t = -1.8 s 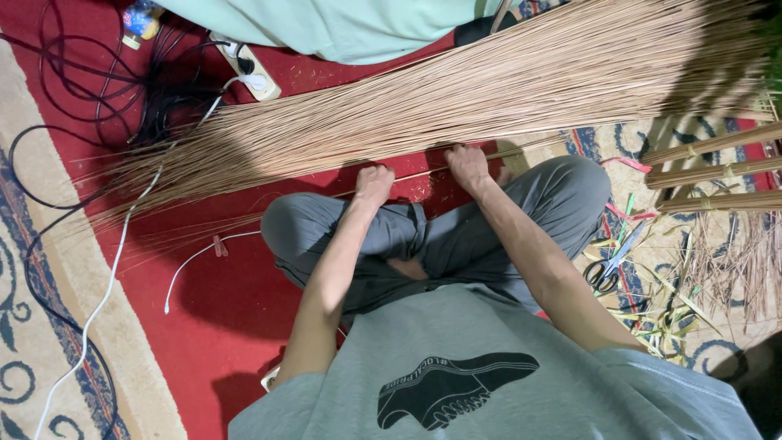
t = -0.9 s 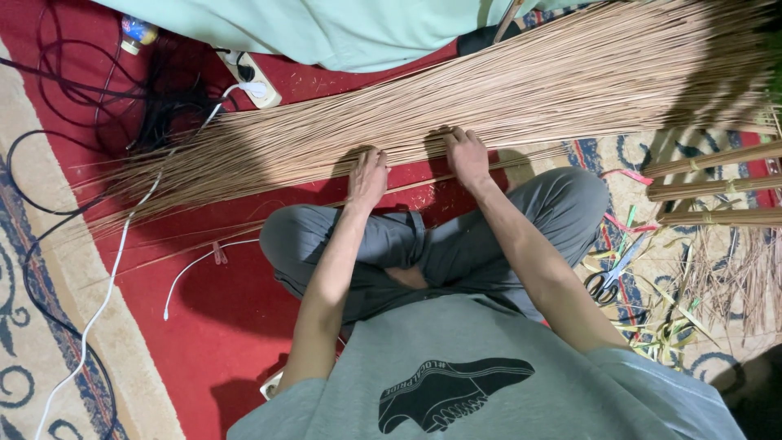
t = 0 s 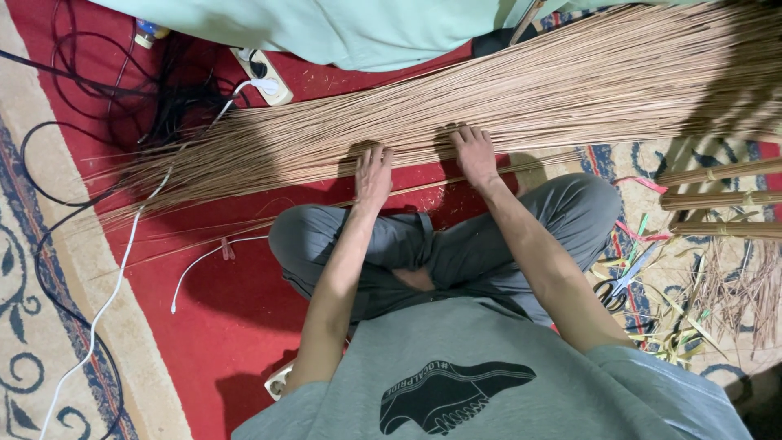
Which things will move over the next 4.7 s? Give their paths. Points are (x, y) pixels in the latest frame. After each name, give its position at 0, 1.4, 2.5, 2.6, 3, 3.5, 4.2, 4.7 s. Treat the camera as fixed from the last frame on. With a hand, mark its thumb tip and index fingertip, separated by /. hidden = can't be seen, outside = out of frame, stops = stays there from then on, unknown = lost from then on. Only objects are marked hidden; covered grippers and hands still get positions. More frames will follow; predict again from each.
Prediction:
thin dried palm-leaf stick: hidden (472, 112) (458, 122) (445, 127) (407, 142) (401, 124) (388, 118) (386, 116)
left hand: (388, 181)/(390, 152) (362, 148)/(367, 142) (373, 157)/(381, 147) (382, 162)/(391, 153) (374, 161)/(382, 149) (360, 155)/(367, 145) stops
right hand: (457, 143)/(453, 140) (523, 115)/(521, 115) (509, 118)/(504, 117) (469, 141)/(465, 136) (398, 156)/(394, 151) (411, 127)/(409, 128) (393, 130)/(378, 125) (384, 125)/(378, 126)

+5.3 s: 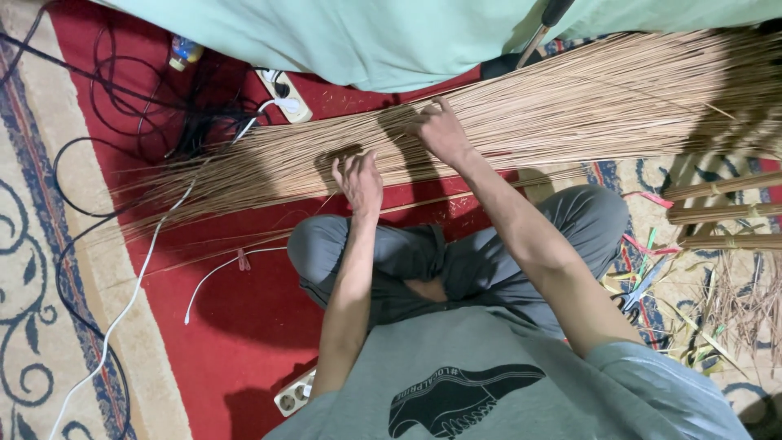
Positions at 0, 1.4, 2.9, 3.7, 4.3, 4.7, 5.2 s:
thin dried palm-leaf stick: (413, 128) (417, 161) (428, 166) (436, 166) (442, 168) (435, 172) (445, 186)
left hand: (369, 161)/(376, 151) (393, 174)/(400, 171) (395, 176)/(400, 174) (395, 185)/(401, 184) (380, 190)/(382, 176) (415, 186)/(419, 182) (390, 200)/(391, 203)
right hand: (415, 134)/(412, 135) (418, 165)/(415, 166) (436, 168)/(435, 171) (451, 168)/(450, 166) (492, 169)/(490, 168) (441, 182)/(437, 174) (498, 182)/(494, 181)

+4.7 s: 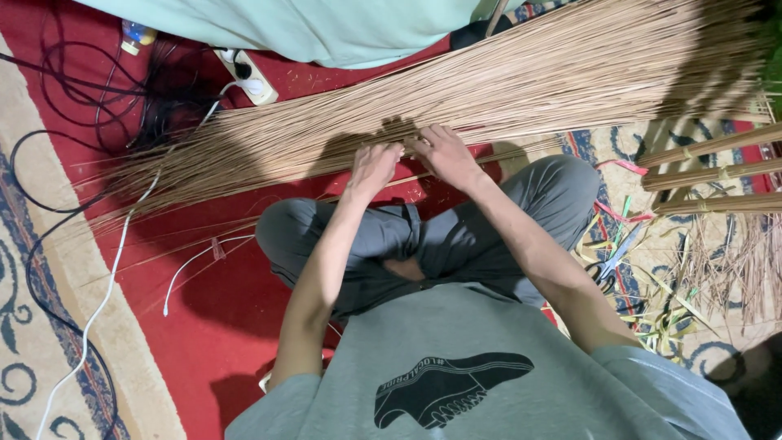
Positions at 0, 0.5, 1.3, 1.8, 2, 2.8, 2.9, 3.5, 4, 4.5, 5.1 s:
thin dried palm-leaf stick: (413, 147) (426, 162) (424, 172) (423, 172) (423, 171) hidden hidden hidden hidden hidden hidden
left hand: (394, 162)/(398, 158) (370, 178)/(371, 182) (380, 188)/(379, 179) (378, 183)/(378, 176) (378, 181)/(379, 177) (385, 186)/(383, 179) (387, 183)/(383, 176) (390, 159)/(392, 152) (399, 129)/(403, 125) (398, 132)/(403, 126) (349, 131)/(354, 123)
right hand: (420, 157)/(415, 149) (480, 155)/(476, 154) (480, 154)/(479, 157) (459, 171)/(452, 162) (459, 162)/(452, 163) (448, 166)/(448, 153) (446, 165)/(447, 155) (438, 143)/(435, 135) (437, 119)/(435, 116) (440, 121)/(436, 119) (479, 112)/(473, 105)

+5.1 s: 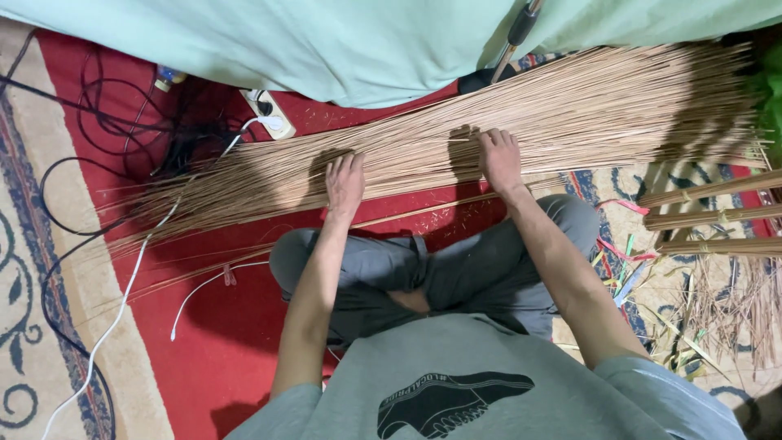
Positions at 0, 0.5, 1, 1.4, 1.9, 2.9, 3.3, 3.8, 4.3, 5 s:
thin dried palm-leaf stick: hidden (425, 152) (419, 176) (422, 148) (404, 174) (406, 175) (403, 175) (402, 171) (405, 176) (408, 178)
left hand: (359, 163)/(364, 156) (353, 172)/(358, 165) (389, 184)/(395, 180) (360, 173)/(363, 165) (385, 184)/(394, 177) (391, 183)/(395, 180) (380, 181)/(388, 179) (373, 184)/(378, 182) (388, 185)/(394, 182) (393, 187)/(397, 181)
right hand: (482, 146)/(476, 141) (489, 144)/(485, 139) (430, 185)/(425, 180) (462, 142)/(453, 136) (407, 181)/(398, 179) (407, 181)/(403, 184) (411, 180)/(413, 183) (418, 171)/(413, 175) (408, 182)/(408, 186) (412, 184)/(413, 188)

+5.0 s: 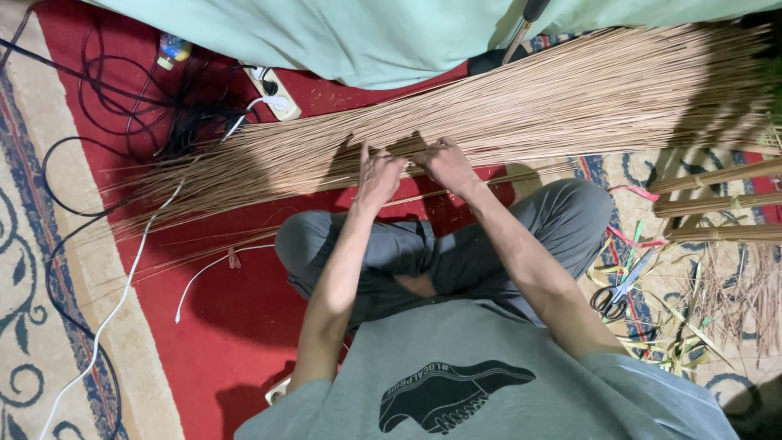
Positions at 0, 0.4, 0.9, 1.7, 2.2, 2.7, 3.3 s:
thin dried palm-leaf stick: (418, 159) (419, 158) (424, 158) (422, 154) (414, 169) (417, 162) (425, 182)
left hand: (402, 168)/(407, 163) (397, 172)/(402, 168) (379, 173)/(386, 169) (382, 181)/(385, 177) (389, 185)/(391, 185) (375, 179)/(383, 174) (391, 201)/(396, 200)
right hand: (423, 165)/(424, 169) (428, 163)/(431, 167) (452, 156)/(448, 156) (463, 153)/(457, 154) (435, 170)/(429, 172) (463, 157)/(460, 158) (459, 177)/(455, 177)

